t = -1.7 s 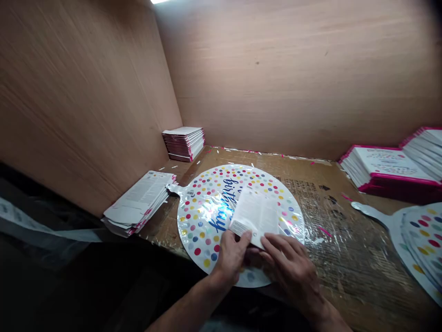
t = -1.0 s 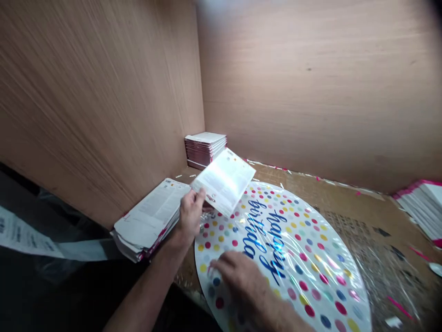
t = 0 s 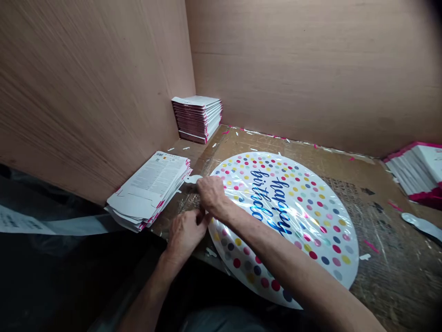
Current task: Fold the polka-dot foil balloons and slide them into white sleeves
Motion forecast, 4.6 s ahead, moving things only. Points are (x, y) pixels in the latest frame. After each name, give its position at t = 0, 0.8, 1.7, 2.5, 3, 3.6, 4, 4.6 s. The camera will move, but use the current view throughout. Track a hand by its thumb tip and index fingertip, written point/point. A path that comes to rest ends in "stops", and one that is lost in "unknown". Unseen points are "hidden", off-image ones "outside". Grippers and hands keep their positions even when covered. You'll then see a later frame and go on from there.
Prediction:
polka-dot foil balloon: (280, 217) (282, 222) (288, 223) (318, 233) (303, 183) (287, 183) (289, 181) (291, 236)
left hand: (205, 213)/(202, 221) (207, 185)/(208, 192) (291, 275)/(276, 283) (337, 222)/(304, 245) (271, 203)/(257, 209) (267, 189)/(257, 175) (275, 195)/(260, 177) (274, 229)/(282, 217)
right hand: (202, 190)/(200, 190) (211, 191)/(209, 196) (314, 201)/(318, 187) (360, 281)/(369, 254) (314, 162)/(311, 167) (331, 190)/(330, 194) (309, 200)/(294, 193) (297, 276)/(295, 225)

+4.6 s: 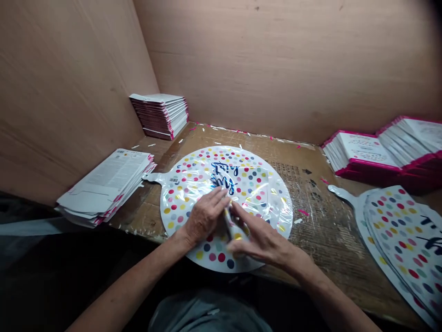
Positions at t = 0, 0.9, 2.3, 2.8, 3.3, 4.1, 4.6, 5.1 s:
polka-dot foil balloon: (236, 214) (213, 190) (212, 184) (220, 199) (222, 210) (220, 226) (217, 215) (223, 216)
white paper sleeve: (105, 183) (105, 183) (105, 183) (105, 183) (131, 181) (198, 184) (201, 172) (211, 167)
left hand: (221, 209)/(230, 199) (192, 194)/(189, 193) (195, 187)/(190, 191) (166, 191)/(159, 182) (166, 188)/(159, 196) (198, 205)/(193, 204) (192, 195)/(194, 199) (204, 193)/(197, 182)
right hand: (234, 242)/(233, 202) (229, 196)/(232, 193) (226, 176)/(230, 182) (216, 185)/(217, 178) (222, 189)/(233, 196) (215, 207)/(224, 210) (218, 194)/(226, 195) (232, 192)/(238, 200)

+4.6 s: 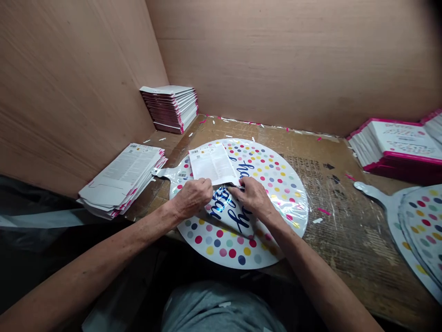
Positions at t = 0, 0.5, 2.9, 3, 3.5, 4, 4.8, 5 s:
white paper sleeve: (213, 166) (224, 161) (227, 189) (236, 195) (260, 230) (257, 227) (256, 221) (257, 213)
left hand: (204, 190)/(205, 194) (216, 188)/(209, 177) (214, 189)/(237, 191) (222, 193)/(226, 203) (264, 219)/(267, 203) (267, 219)/(273, 204) (258, 291)/(254, 264) (249, 242)/(240, 244)
right hand: (231, 189)/(239, 190) (246, 188)/(252, 197) unknown

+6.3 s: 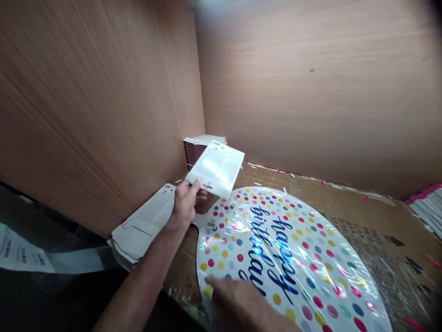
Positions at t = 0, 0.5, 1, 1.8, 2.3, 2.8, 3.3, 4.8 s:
white paper sleeve: (216, 169) (211, 140) stops
polka-dot foil balloon: (276, 258) (276, 258) (292, 275) (279, 264) (297, 268) (325, 284) (308, 228) (356, 244)
left hand: (203, 178)/(201, 185) (205, 225)/(197, 235) (214, 255)/(211, 263) (251, 264)/(241, 260) outside (326, 298)/(298, 310) (264, 234)/(257, 247) (281, 237)/(264, 212)
right hand: (222, 296)/(218, 298) (213, 238)/(217, 249) (207, 229)/(210, 230) (308, 249)/(318, 267) (303, 263)/(302, 250) outside (321, 220)/(311, 207) (357, 279)/(346, 273)

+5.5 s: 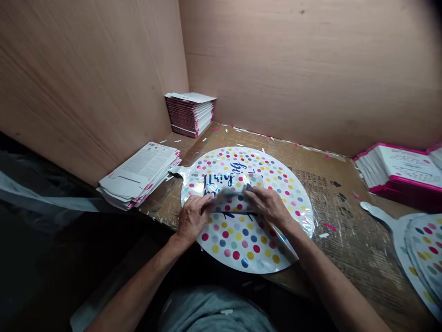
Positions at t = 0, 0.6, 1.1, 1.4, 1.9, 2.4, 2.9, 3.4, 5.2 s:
polka-dot foil balloon: (231, 194) (221, 191) (227, 193) (227, 187) (237, 198) (245, 208) (236, 229) (231, 226) hidden
white paper sleeve: (139, 172) (139, 172) (139, 172) (139, 172) (139, 172) (180, 177) (218, 182) (212, 175) (241, 191)
left hand: (211, 207)/(214, 199) (215, 203)/(210, 189) (207, 200)/(218, 198) (213, 185)/(206, 177) (189, 181)/(181, 174) unknown
right hand: (247, 197)/(247, 202) (227, 196)/(228, 190) (245, 201)/(236, 202) (239, 183)/(243, 192) (232, 187)/(234, 181) (243, 187)/(253, 196) (232, 206)/(231, 211) (225, 203)/(223, 203) (230, 219)/(227, 208)

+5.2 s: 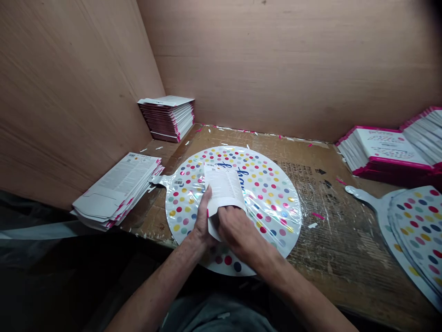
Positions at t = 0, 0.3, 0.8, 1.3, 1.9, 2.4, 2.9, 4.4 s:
white paper sleeve: (224, 194) (241, 224) (261, 244) (263, 241) (262, 235) (274, 235) (204, 178) (158, 102)
polka-dot foil balloon: (252, 201) (252, 201) (252, 201) (252, 201) (252, 201) (252, 201) (252, 201) (235, 202)
left hand: (212, 186)/(232, 192) (230, 205)/(224, 202) (262, 236)/(260, 217) (265, 236)/(263, 216) (247, 266)/(241, 261) (255, 245)/(239, 227) (209, 193)/(207, 192) (176, 202)/(181, 194)
right hand: (217, 224)/(213, 213) (246, 263)/(238, 253) (267, 267)/(260, 262) (269, 292)/(285, 294) (272, 264)/(272, 266) (280, 269)/(273, 259) (211, 200)/(216, 204) (176, 179)/(177, 183)

